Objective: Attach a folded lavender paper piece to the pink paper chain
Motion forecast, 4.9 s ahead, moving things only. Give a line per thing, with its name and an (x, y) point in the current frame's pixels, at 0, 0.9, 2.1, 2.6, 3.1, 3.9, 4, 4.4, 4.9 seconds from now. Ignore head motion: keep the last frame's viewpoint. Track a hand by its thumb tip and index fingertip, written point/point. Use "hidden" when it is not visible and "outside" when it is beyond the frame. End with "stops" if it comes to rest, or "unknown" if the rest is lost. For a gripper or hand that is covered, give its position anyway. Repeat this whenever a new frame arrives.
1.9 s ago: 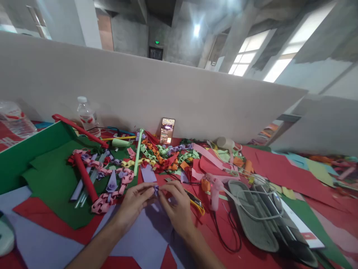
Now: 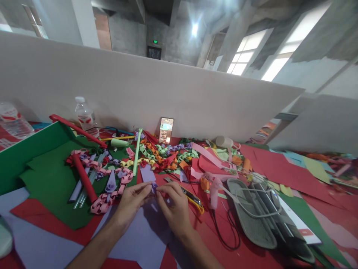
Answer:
small folded lavender paper piece: (154, 188) (156, 189) (155, 189) (156, 189) (156, 190) (155, 192) (154, 194) (151, 201) (151, 203)
left hand: (154, 186)/(156, 182) (156, 189)/(157, 183) (153, 188)/(154, 184) (156, 188)/(155, 185) (154, 187)/(155, 183) (154, 188)/(156, 188) (154, 188)/(157, 191) (154, 193)/(153, 201) (154, 195)/(149, 205)
right hand: (160, 192)/(156, 191) (161, 191)/(159, 194) (158, 192)/(156, 193) (159, 191)/(157, 191) (160, 190)/(158, 191) (159, 193)/(157, 194) (158, 193)/(156, 195) (156, 198)/(155, 201) (156, 202)/(153, 206)

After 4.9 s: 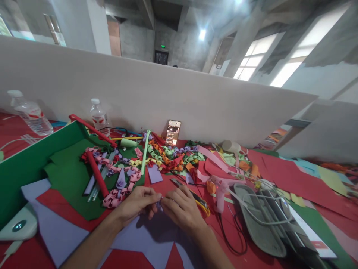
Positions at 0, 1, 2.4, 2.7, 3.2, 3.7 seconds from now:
small folded lavender paper piece: (159, 202) (161, 201) (166, 192) (168, 197) (167, 196) (168, 200)
left hand: (162, 194)/(157, 203) (164, 197)/(157, 205) (164, 194)/(165, 187) (169, 200)/(168, 193) (168, 197)/(167, 192) (169, 195)/(169, 201)
right hand: (164, 201)/(161, 204) (168, 204)/(162, 205) (175, 203)/(171, 198) (173, 201)/(169, 198) (172, 198)/(170, 200) (172, 199)/(170, 204)

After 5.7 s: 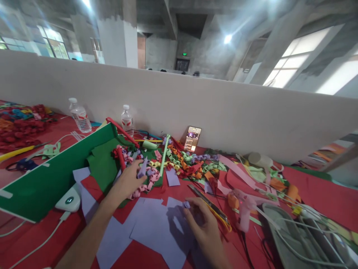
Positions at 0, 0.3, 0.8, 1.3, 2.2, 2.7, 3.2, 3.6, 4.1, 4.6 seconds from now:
small folded lavender paper piece: (186, 205) (187, 206) hidden hidden (196, 204) (190, 204) stops
pink paper chain with lavender tip: hidden (140, 153) (154, 203) (177, 215) (173, 206) (160, 195) (155, 194) stops
pink hot glue gun: (245, 205) (245, 205) (245, 205) (245, 205) (245, 205) (245, 205) (254, 204) (262, 203) (225, 205) (227, 204)
right hand: (186, 209)/(186, 201) (186, 210)/(186, 203) (201, 207)/(202, 195) unknown

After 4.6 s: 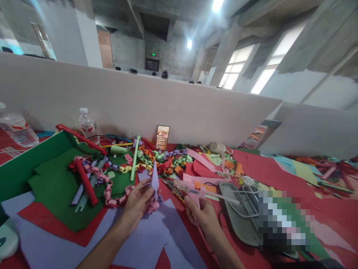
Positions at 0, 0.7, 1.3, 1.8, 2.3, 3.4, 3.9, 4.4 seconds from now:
pink hot glue gun: (191, 191) (185, 199) (183, 199) (183, 199) (183, 200) (221, 182) (210, 192) (211, 191)
right hand: (185, 195)/(190, 215) (181, 204)/(178, 213) (177, 205)/(173, 210) (177, 204)/(171, 196) (176, 205)/(170, 197) (213, 182)/(215, 199) (205, 193)/(208, 197) (175, 210)/(172, 208)

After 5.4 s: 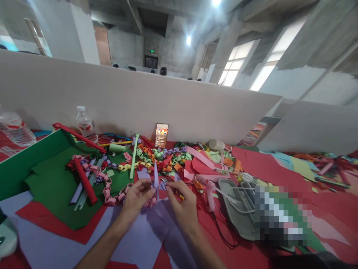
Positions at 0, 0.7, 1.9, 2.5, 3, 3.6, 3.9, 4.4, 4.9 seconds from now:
small folded lavender paper piece: (167, 188) (162, 188) (160, 189) (153, 184) (113, 152) hidden hidden hidden hidden
pink paper chain with lavender tip: (121, 197) (120, 197) (121, 197) (121, 196) (127, 190) (106, 182) stops
left hand: (156, 189)/(152, 181) (156, 189)/(154, 185) (157, 192)/(155, 186) (151, 183)/(152, 179) (108, 157)/(108, 154) (144, 193)/(152, 189) (134, 186)/(139, 183) (143, 186)/(150, 180) (144, 182)/(147, 183)
right hand: (168, 187)/(166, 187) (166, 189)/(164, 189) (163, 191)/(163, 187) (170, 188)/(166, 184) (167, 193)/(162, 189) (159, 203)/(152, 202) (152, 210)/(148, 211) (151, 211)/(151, 203) (153, 209)/(153, 204)

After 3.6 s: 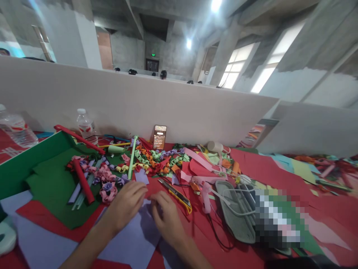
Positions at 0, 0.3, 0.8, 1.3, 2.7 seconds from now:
left hand: (140, 193)/(148, 190) (130, 187)/(136, 184) (140, 186)/(147, 181) (141, 183)/(144, 184) unknown
right hand: (154, 204)/(148, 203) (147, 210)/(143, 211) (146, 212)/(146, 203) (148, 209)/(148, 204) (155, 200)/(150, 196)

